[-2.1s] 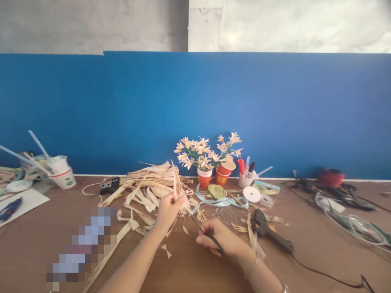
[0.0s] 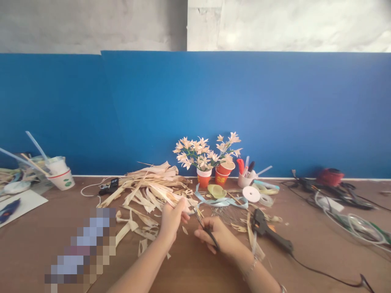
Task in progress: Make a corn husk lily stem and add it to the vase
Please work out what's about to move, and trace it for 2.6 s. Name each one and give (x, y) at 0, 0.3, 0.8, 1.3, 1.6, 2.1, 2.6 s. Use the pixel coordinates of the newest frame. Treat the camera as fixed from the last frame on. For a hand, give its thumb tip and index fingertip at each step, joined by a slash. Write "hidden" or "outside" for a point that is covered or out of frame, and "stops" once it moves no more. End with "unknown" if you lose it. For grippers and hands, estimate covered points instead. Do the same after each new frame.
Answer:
pale corn husk piece: (171, 197) (171, 193) (177, 188) (180, 189) (180, 190) (174, 191) (190, 204)
black scissors: (205, 228) (203, 227) (206, 228) (206, 229) (206, 229) (209, 225) (210, 218)
left hand: (185, 198)/(186, 206) (184, 197)/(181, 205) (183, 198)/(180, 202) (188, 201)/(184, 205) (189, 201)/(185, 205) (185, 198)/(182, 203) (201, 211)/(199, 218)
right hand: (193, 234)/(201, 237) (194, 237)/(202, 241) (200, 240)/(207, 245) (199, 240)/(206, 245) (198, 239)/(206, 245) (202, 233)/(207, 237) (198, 219)/(203, 223)

